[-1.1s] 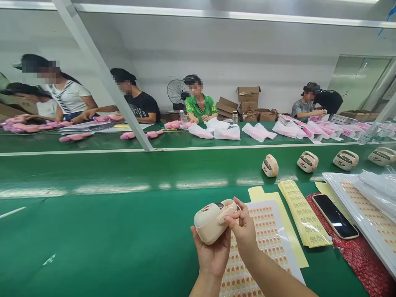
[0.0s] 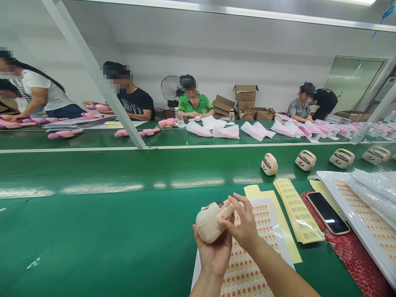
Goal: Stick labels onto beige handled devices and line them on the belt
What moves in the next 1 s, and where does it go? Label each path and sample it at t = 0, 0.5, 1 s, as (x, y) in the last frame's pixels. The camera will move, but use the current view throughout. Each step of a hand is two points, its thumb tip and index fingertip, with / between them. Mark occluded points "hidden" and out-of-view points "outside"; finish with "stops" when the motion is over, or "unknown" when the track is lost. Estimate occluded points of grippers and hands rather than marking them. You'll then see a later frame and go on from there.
beige handled device with flower print: (213, 220) (179, 235) (213, 234)
left hand: (199, 225)/(210, 209) (157, 248)/(172, 221) (220, 254)/(208, 218)
right hand: (221, 220)/(225, 201) (226, 202)/(224, 199) (221, 210)/(225, 215)

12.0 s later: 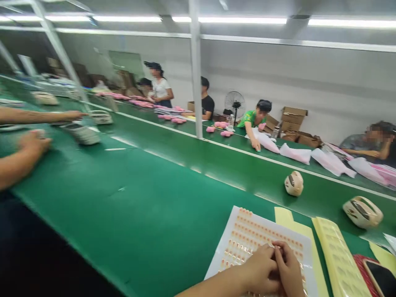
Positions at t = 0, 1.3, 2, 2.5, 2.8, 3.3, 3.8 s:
left hand: (281, 288)/(283, 277) (282, 283)/(278, 272) (281, 286)/(278, 270) (281, 286)/(278, 273) stops

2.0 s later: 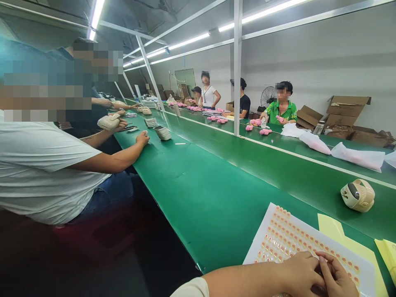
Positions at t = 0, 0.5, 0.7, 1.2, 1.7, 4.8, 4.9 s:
left hand: outside/(324, 291) outside/(323, 294) outside/(324, 292) outside/(323, 294) outside/(324, 295) (327, 288)/(327, 273) (325, 285)/(328, 272)

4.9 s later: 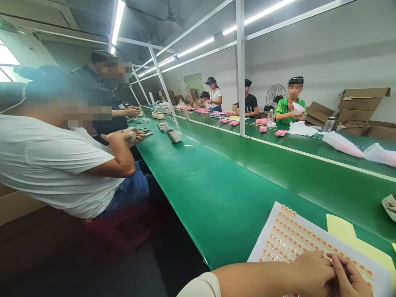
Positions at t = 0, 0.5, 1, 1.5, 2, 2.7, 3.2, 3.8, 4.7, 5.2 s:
left hand: (335, 290)/(338, 276) (334, 289)/(341, 278) (333, 290)/(338, 276) (334, 291)/(338, 278) (334, 291)/(337, 280) (335, 296)/(338, 282) outside/(339, 287) outside/(343, 291) outside/(340, 292) (334, 294)/(341, 287)
right hand: (331, 257)/(328, 257) (331, 258)/(327, 257) (331, 258)/(327, 258) (330, 258)/(327, 258) (331, 260)/(328, 260) (331, 263)/(327, 262) (334, 267)/(330, 267) (335, 268)/(330, 266) (334, 268)/(330, 266) (331, 263)/(327, 262)

